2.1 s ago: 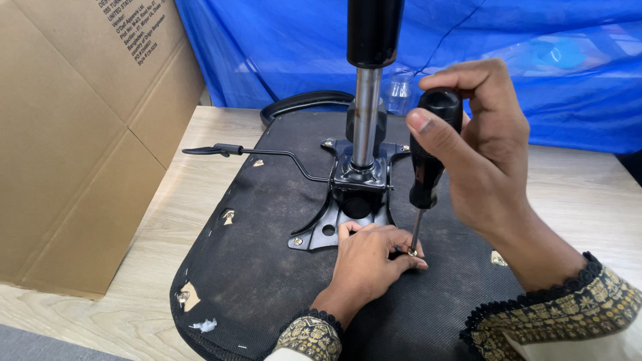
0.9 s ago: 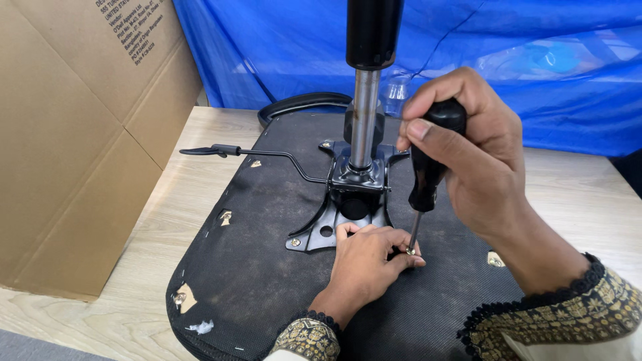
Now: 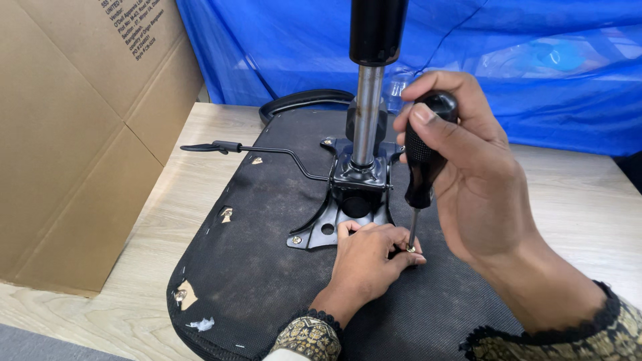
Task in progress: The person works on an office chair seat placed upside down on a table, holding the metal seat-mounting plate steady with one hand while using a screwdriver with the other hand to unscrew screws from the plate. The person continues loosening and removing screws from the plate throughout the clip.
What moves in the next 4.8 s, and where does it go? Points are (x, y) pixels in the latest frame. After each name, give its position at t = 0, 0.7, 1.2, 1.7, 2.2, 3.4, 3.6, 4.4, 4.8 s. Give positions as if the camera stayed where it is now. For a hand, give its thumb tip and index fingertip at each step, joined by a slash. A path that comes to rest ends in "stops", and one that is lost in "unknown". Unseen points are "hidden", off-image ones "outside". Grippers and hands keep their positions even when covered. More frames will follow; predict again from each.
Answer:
black-handled screwdriver: (423, 168) (403, 167) (432, 166) (421, 164) (430, 165) (455, 162) (446, 167) (426, 162) (438, 154)
right hand: (426, 110)/(412, 99) (402, 110)/(384, 117) (434, 99)/(427, 108) (435, 99)/(411, 113) (424, 99)/(453, 92) (518, 92)/(478, 108) (467, 95)/(489, 100) (415, 121)/(434, 96) (451, 88)/(457, 66)

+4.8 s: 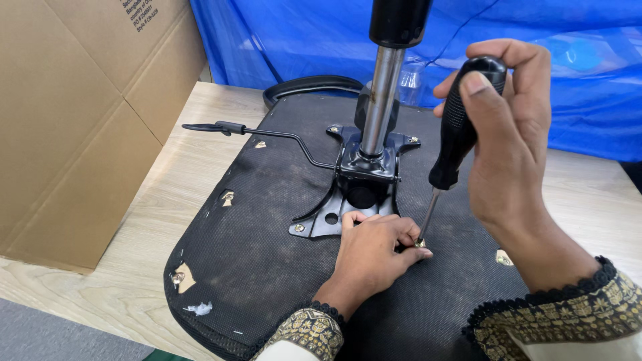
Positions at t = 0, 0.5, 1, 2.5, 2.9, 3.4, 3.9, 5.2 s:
black-handled screwdriver: (453, 146) (453, 146) (462, 147) (470, 148) (467, 148) (460, 149) stops
right hand: (475, 77)/(481, 54) (500, 63)/(464, 60) (514, 77)/(478, 59) (510, 80)/(493, 57) (516, 72)/(477, 64) (506, 76)/(485, 62) (480, 91)/(483, 59) (498, 86)/(463, 64)

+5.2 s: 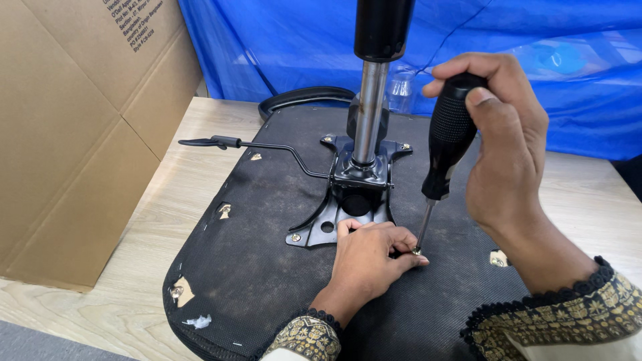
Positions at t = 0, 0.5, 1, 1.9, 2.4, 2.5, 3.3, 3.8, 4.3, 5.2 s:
right hand: (477, 94)/(444, 74) (489, 102)/(448, 81) (492, 91)/(463, 74) (430, 99)/(441, 75) (444, 93)/(449, 83) (445, 92)/(444, 75) (506, 84)/(457, 75) (466, 81)/(456, 71) (464, 89)/(461, 85) (503, 74)/(474, 74)

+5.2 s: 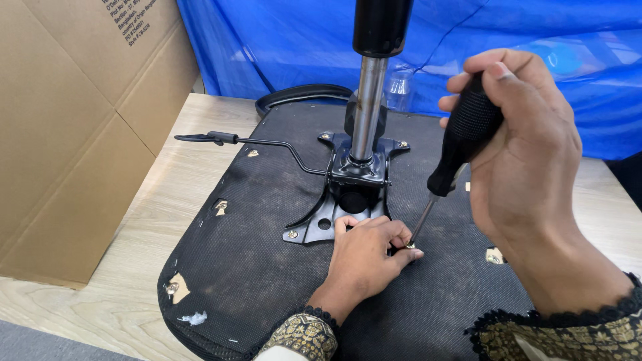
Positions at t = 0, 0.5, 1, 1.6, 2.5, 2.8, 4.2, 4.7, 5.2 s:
black-handled screwdriver: (455, 153) (449, 155) (445, 156) (442, 150) (443, 154) (444, 153) (452, 152) (448, 153) (446, 151)
right hand: (503, 70)/(473, 70) (467, 86)/(502, 76) (466, 81)/(471, 77) (484, 73)/(462, 65) (488, 86)/(454, 72) (441, 92)/(444, 79) (507, 86)/(467, 67) (496, 79)/(461, 59) (457, 89)/(465, 65)

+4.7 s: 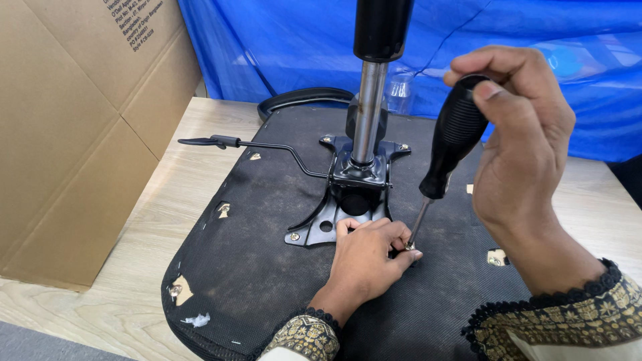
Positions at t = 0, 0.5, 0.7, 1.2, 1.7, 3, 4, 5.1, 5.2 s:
black-handled screwdriver: (447, 154) (445, 153) (449, 155) (448, 154) (445, 157) (455, 158) (456, 159) (462, 161) (454, 165)
left hand: (419, 256)/(406, 254) (419, 257)/(406, 253) (418, 257)/(406, 254) (420, 256)/(408, 252) (422, 258)/(406, 253) (427, 262)/(407, 261) stops
right hand: (494, 82)/(460, 63) (456, 92)/(464, 69) (505, 93)/(469, 68) (472, 90)/(463, 78) (463, 89)/(455, 84) (486, 90)/(470, 77) (470, 84)/(460, 93) (506, 96)/(484, 85) (462, 116)/(469, 101)

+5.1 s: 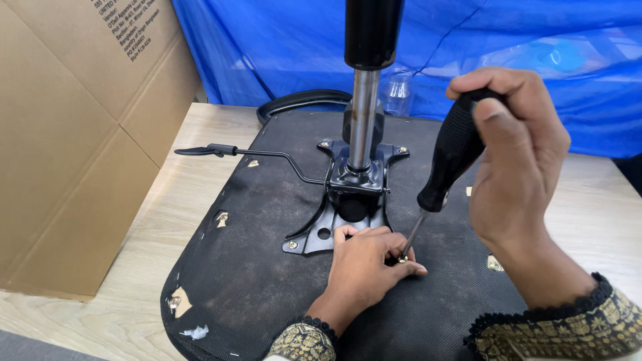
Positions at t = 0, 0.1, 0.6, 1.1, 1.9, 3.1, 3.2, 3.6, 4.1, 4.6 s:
black-handled screwdriver: (446, 168) (439, 173) (435, 171) (436, 165) (446, 164) (434, 167) (437, 169) (441, 167) (430, 165) (427, 167)
small brass screw: (402, 260) (401, 259) (402, 253) (410, 256) (413, 255) (415, 254) (417, 257) (414, 251) (406, 251) (405, 253)
left hand: (425, 271)/(408, 268) (425, 271)/(407, 269) (422, 266)/(408, 263) (414, 260)/(417, 257) (422, 267)/(410, 261) (422, 265)/(410, 262) (422, 267)/(412, 263) (418, 261)/(410, 254) (416, 262)/(413, 254) (414, 257)/(417, 244)
right hand: (488, 101)/(465, 89) (444, 123)/(451, 107) (447, 115)/(454, 92) (445, 109)/(447, 75) (486, 104)/(465, 81) (428, 116)/(432, 89) (452, 115)/(440, 85) (433, 111)/(448, 91) (424, 119)/(443, 91) (416, 120)/(437, 85)

